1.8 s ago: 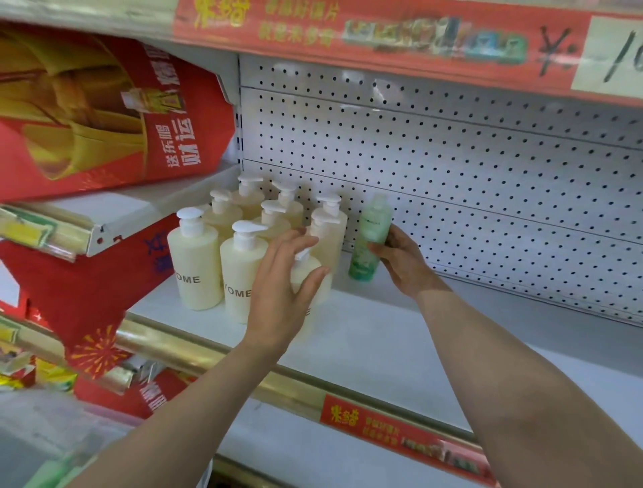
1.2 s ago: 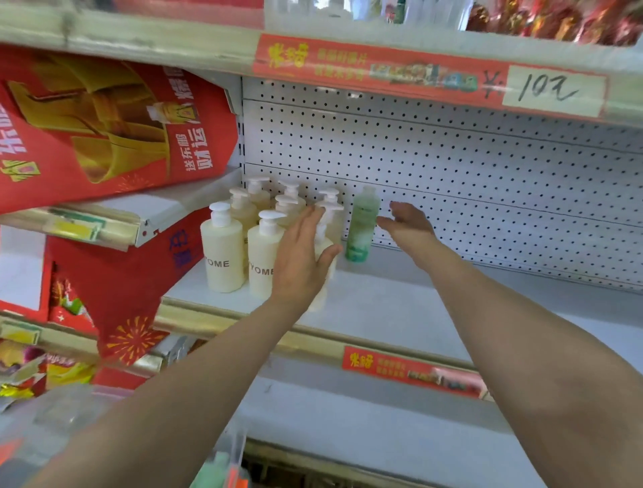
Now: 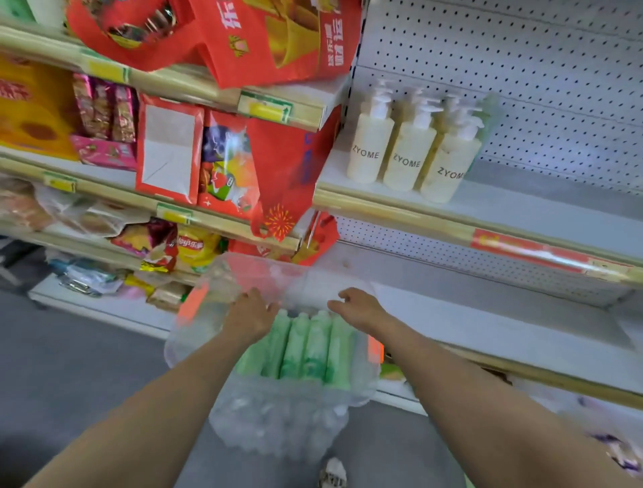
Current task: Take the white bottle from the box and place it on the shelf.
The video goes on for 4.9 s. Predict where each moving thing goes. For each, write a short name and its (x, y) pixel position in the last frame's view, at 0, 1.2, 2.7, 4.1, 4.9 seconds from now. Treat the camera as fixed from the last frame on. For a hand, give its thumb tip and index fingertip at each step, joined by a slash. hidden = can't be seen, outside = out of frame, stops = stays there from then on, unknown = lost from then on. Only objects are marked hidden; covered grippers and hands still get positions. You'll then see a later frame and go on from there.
green bottle: (318, 347) (315, 357) (394, 247) (550, 145) (530, 138)
green bottle: (257, 349) (262, 338) (332, 241) (526, 166) (523, 174)
left hand: (276, 301)/(255, 300) (275, 347)/(248, 332) (350, 231)/(348, 234) (529, 170)/(502, 169) (527, 175)/(503, 175)
right hand: (329, 301)/(341, 296) (299, 355)/(317, 356) (384, 243)/(383, 241) (515, 162)/(521, 145) (500, 155)/(505, 141)

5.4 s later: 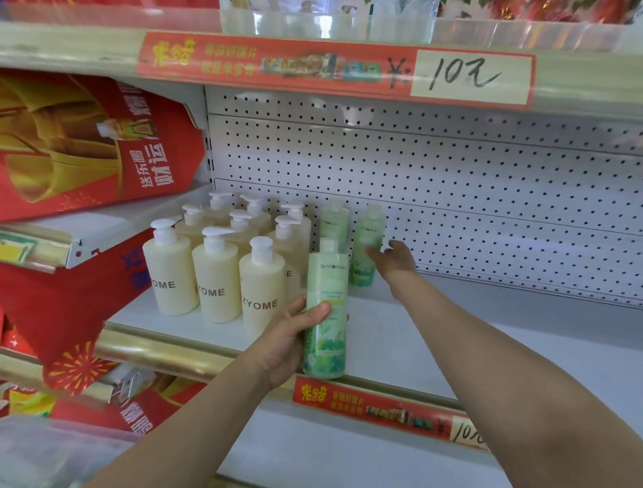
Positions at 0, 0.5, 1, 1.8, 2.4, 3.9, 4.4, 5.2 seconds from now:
green bottle: (327, 310) (350, 294) (338, 263) (325, 254) stops
left hand: (331, 308)/(338, 300) (348, 275)/(368, 286) (254, 262)/(228, 249) (271, 263)/(254, 251) (235, 255)/(219, 234) outside outside outside
right hand: (366, 247)/(389, 243) (354, 253)/(348, 259) (339, 242)/(352, 227) (321, 242)/(334, 221) (306, 219)/(333, 194) outside outside outside

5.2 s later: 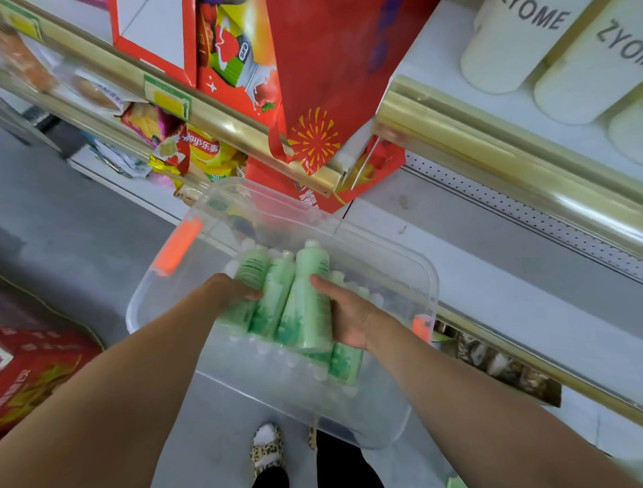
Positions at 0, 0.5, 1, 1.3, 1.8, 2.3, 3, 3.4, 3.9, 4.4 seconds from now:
green bottle: (313, 297) (352, 297) (574, 316) outside outside outside outside stops
green bottle: (245, 289) (263, 273) (439, 315) outside outside outside outside outside outside outside
left hand: (265, 297)/(241, 296) (280, 275)/(281, 275) (479, 321)/(468, 301) outside outside outside outside outside outside outside
right hand: (300, 287)/(294, 293) (353, 286)/(331, 291) (552, 346)/(516, 285) outside outside outside outside outside outside outside

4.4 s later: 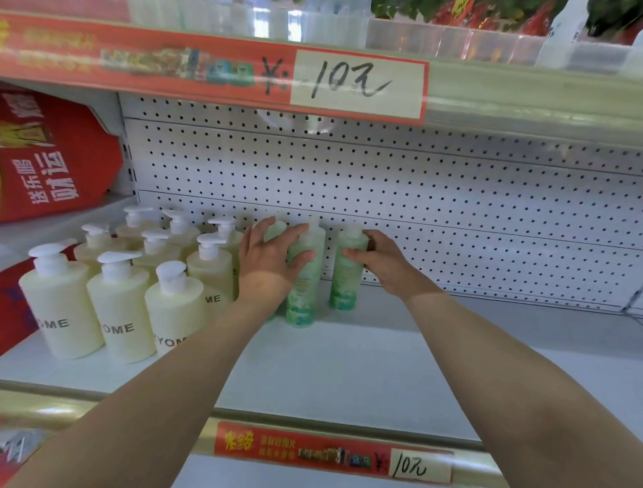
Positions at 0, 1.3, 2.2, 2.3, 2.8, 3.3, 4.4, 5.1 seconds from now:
left hand: (312, 247)/(303, 220) (294, 250)/(287, 207) outside outside outside outside outside outside
right hand: (340, 252)/(351, 236) (341, 227)/(365, 202) outside outside outside outside outside outside

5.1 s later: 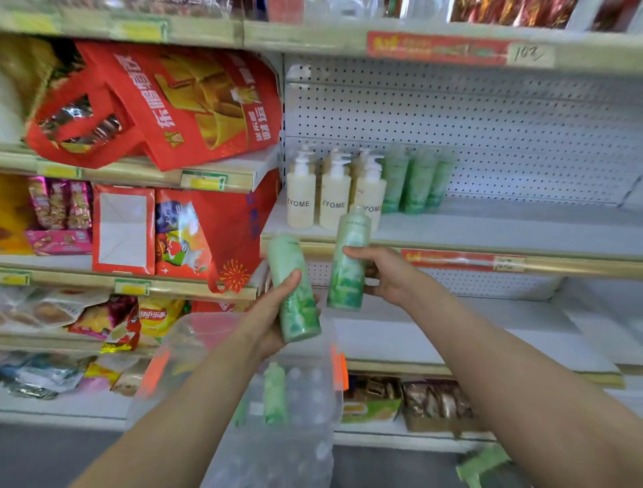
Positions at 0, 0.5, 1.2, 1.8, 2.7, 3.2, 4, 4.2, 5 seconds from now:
green bottle: (350, 260) (426, 217) (455, 194) (442, 190) (445, 185) stops
green bottle: (293, 287) (366, 243) (429, 201) (438, 197) (418, 185) (402, 193) stops
left hand: (304, 276)/(311, 282) (372, 233)/(378, 239) (441, 198)/(432, 201) (452, 192)/(442, 193) (405, 166)/(394, 158) (381, 171)/(368, 155) (377, 176)/(364, 171) (382, 175)/(366, 170) (268, 234)/(246, 218)
right hand: (342, 255)/(344, 254) (422, 208)/(422, 209) (455, 190)/(461, 185) (443, 191)/(448, 181) (422, 164)/(420, 167) (401, 181)/(404, 170) (401, 183)/(406, 173) (404, 176)/(415, 166) (299, 232)/(313, 207)

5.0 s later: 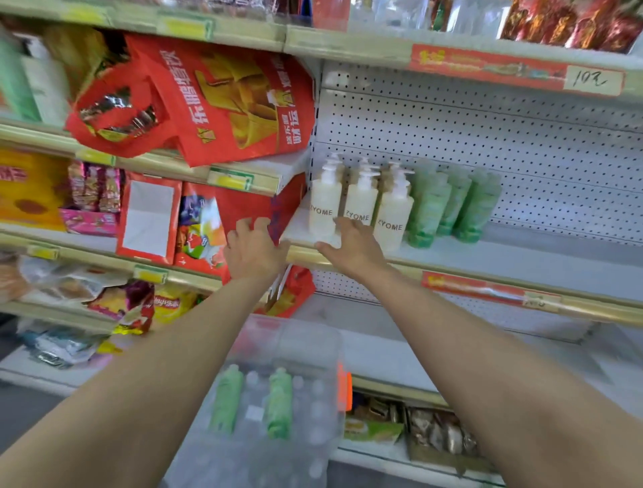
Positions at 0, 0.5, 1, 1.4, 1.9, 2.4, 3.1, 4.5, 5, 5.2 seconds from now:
green bottle: (278, 403) (278, 403) (278, 403) (282, 389) (315, 342) (436, 269) (477, 219) (505, 209) stops
green bottle: (227, 399) (227, 399) (226, 396) (228, 397) (272, 341) (384, 280) (461, 235) (530, 225) (524, 217) (521, 218)
left hand: (286, 241)/(266, 221) (241, 359)/(216, 353) (248, 399)/(211, 402) (245, 400)/(230, 411) (286, 342)/(279, 347) (393, 282)/(384, 275) (457, 241)/(437, 235) (503, 222)/(504, 219) (460, 200)/(449, 181) (460, 201)/(447, 184)
right hand: (318, 242)/(335, 218) (274, 361)/(289, 355) (261, 401)/(278, 409) (272, 389)/(280, 392) (303, 339)/(309, 340) (422, 266)/(426, 262) (461, 228)/(469, 213) (518, 205)/(506, 202) (504, 208)/(508, 194) (499, 210)/(507, 196)

